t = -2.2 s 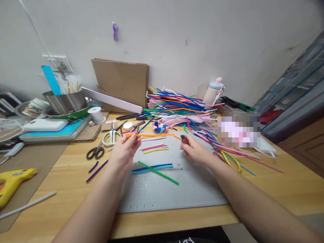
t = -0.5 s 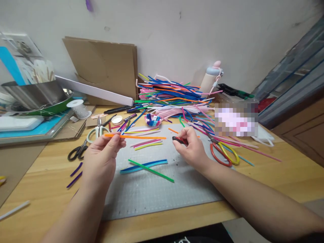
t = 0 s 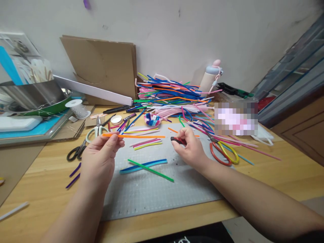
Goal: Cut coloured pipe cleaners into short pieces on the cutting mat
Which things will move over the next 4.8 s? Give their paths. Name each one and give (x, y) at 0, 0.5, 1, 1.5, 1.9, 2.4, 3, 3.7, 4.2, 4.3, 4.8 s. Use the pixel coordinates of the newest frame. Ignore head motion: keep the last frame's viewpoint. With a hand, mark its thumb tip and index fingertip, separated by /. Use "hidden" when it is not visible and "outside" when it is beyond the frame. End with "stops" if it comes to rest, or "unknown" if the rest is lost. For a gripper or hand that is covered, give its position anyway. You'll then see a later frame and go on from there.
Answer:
short orange pipe cleaner: (134, 136) (133, 136) (133, 136) (134, 136) (134, 137) (135, 137) (139, 139) (147, 154) stops
short green pipe cleaner: (151, 170) (151, 170) (151, 170) (151, 170) (151, 170) (151, 170) (151, 170) (151, 170) (154, 174) (156, 177) (145, 155)
red and black lighter: (178, 140) (178, 140) (178, 141) (177, 142) (179, 140) (178, 141) (182, 135) (181, 135) (180, 136) (180, 136) (173, 147)
left hand: (118, 135)/(117, 135) (117, 135)/(116, 135) (116, 135)/(115, 134) (120, 136)/(117, 136) (119, 136)/(116, 135) (119, 137)/(117, 135) (130, 140)/(126, 140) (137, 164)/(138, 164) (142, 169)/(144, 170) (143, 171)/(145, 172) (139, 155)/(139, 156)
right hand: (172, 142)/(179, 138) (172, 142)/(179, 138) (172, 143)/(178, 139) (171, 144)/(177, 140) (172, 140)/(180, 138) (173, 143)/(180, 141) (183, 132)/(186, 134) (186, 129)/(184, 134) (183, 130)/(181, 135) (182, 130)/(181, 135) (165, 155)/(166, 155)

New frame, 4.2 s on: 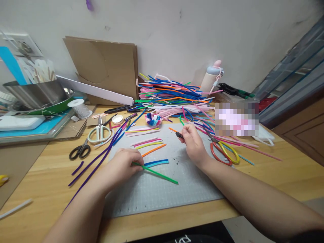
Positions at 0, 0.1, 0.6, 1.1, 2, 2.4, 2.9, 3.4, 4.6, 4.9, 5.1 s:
short green pipe cleaner: (155, 173) (157, 176) (146, 154) (145, 145) (132, 135) (132, 135) (135, 136) (135, 137) (152, 153) (152, 161) (152, 161)
red and black lighter: (180, 136) (180, 136) (174, 146) (174, 145) (180, 140) (179, 140) (179, 141) (177, 143) (186, 134) stops
left hand: (143, 168)/(144, 169) (144, 170)/(146, 171) (140, 154)/(140, 155) (138, 145)/(136, 144) (119, 134)/(118, 134) (120, 134)/(119, 134) (123, 135)/(121, 136) (123, 135)/(122, 136) (147, 156)/(145, 156) (148, 163)/(146, 164) (149, 172)/(148, 173)
right hand: (184, 130)/(182, 134) (183, 130)/(182, 134) (165, 154)/(167, 154) (167, 150)/(172, 153) (172, 141)/(177, 139) (172, 141)/(178, 139) (174, 142)/(177, 142) (172, 144)/(175, 143) (187, 132)/(185, 134) stops

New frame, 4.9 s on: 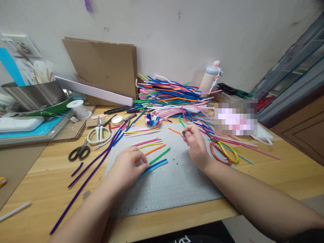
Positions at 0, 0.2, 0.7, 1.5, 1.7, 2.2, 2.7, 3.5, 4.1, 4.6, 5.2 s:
short dark blue pipe cleaner: (147, 169) (151, 169) (153, 176) (146, 143) (146, 143) (136, 136) (137, 137) (135, 137) (135, 137) (136, 137) (145, 142)
short light blue pipe cleaner: (147, 172) (152, 171) (153, 180) (148, 183) stops
red and black lighter: (185, 134) (184, 134) (182, 135) (180, 143) (179, 141) (177, 140) (176, 142) (177, 142) (177, 143) (177, 143) (191, 132)
left hand: (148, 163)/(146, 165) (149, 173)/(148, 173) (150, 176)/(151, 179) (138, 144)/(136, 143) (131, 139)/(130, 139) (121, 135)/(119, 136) (123, 135)/(120, 136) (120, 135)/(118, 136) (121, 135)/(118, 135) (122, 135)/(119, 135) (134, 142)/(131, 142)
right hand: (186, 132)/(184, 134) (186, 132)/(183, 134) (179, 136)/(179, 136) (170, 143)/(174, 149) (172, 142)/(173, 144) (169, 143)/(175, 140) (168, 145)/(175, 142) (171, 144)/(176, 144) (171, 145)/(175, 145) (170, 145)/(175, 144) (198, 123)/(191, 130)

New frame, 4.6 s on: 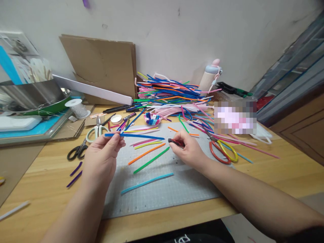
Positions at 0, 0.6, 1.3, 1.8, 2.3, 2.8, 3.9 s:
short dark blue pipe cleaner: (135, 136) (144, 141) (159, 163) stops
short light blue pipe cleaner: (147, 182) (147, 182) (147, 182) (156, 161) (152, 159) (141, 142) (131, 137)
red and black lighter: (176, 142) (191, 131) (189, 131) (181, 144) (179, 147) (180, 138) (178, 142)
left hand: (121, 134)/(118, 134) (133, 141)/(130, 141) (152, 177)/(151, 176) (151, 166)/(152, 170) (151, 162)/(149, 166) (133, 142)/(131, 141) (124, 138)/(121, 138)
right hand: (170, 144)/(175, 143) (198, 122)/(191, 129) (193, 124)/(189, 130) (170, 148)/(171, 145) (169, 148)/(172, 153) (172, 139)/(172, 142) (171, 144)/(176, 143)

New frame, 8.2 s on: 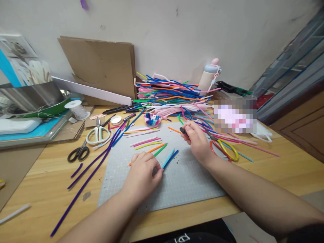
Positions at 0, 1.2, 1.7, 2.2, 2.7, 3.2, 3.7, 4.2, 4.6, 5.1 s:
short dark blue pipe cleaner: (166, 165) (163, 169) (163, 169) (163, 169) (167, 169) (166, 144) (154, 143) (130, 141) stops
short light blue pipe cleaner: (165, 164) (156, 159) (155, 155) (159, 165) (156, 170) stops
red and black lighter: (184, 132) (178, 144) (180, 136) (185, 129) (182, 135) (196, 126) (196, 134) (182, 134) (179, 140) (178, 145)
left hand: (160, 169)/(159, 171) (150, 161)/(149, 166) (150, 161)/(149, 165) (155, 168)/(156, 170) (160, 175)/(160, 177) (154, 159)/(153, 165) (147, 154)/(145, 143) (121, 139)/(122, 138) stops
right hand: (185, 126)/(184, 131) (174, 150)/(172, 151) (175, 139)/(176, 141) (178, 132)/(179, 134) (173, 137)/(178, 141) (185, 128)/(178, 126) (181, 138)/(182, 136) (177, 133)/(178, 138) (171, 142)/(176, 140) (171, 148)/(176, 147)

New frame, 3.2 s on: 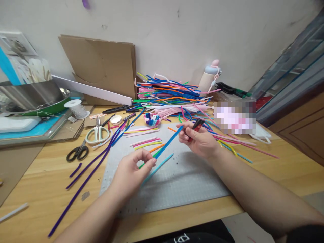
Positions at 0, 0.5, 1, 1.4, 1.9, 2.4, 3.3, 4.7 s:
short dark blue pipe cleaner: (167, 144) (155, 143) (131, 141) (131, 142) (131, 142) (131, 142) (132, 142) (165, 169)
red and black lighter: (196, 127) (197, 135) (182, 134) (179, 141) (178, 145) (178, 145) (185, 134) (174, 134)
left hand: (154, 159)/(153, 165) (147, 154)/(145, 143) (121, 139)/(122, 137) (122, 140)/(122, 138) (123, 140)/(123, 138) (123, 140)/(123, 138) (124, 141)/(124, 138) (146, 162)/(148, 161)
right hand: (186, 128)/(178, 127) (181, 138)/(182, 137) (177, 133)/(178, 138) (171, 142)/(176, 141) (171, 148)/(176, 148) (172, 148)/(175, 148) (189, 128)/(185, 135) (175, 136)/(172, 132)

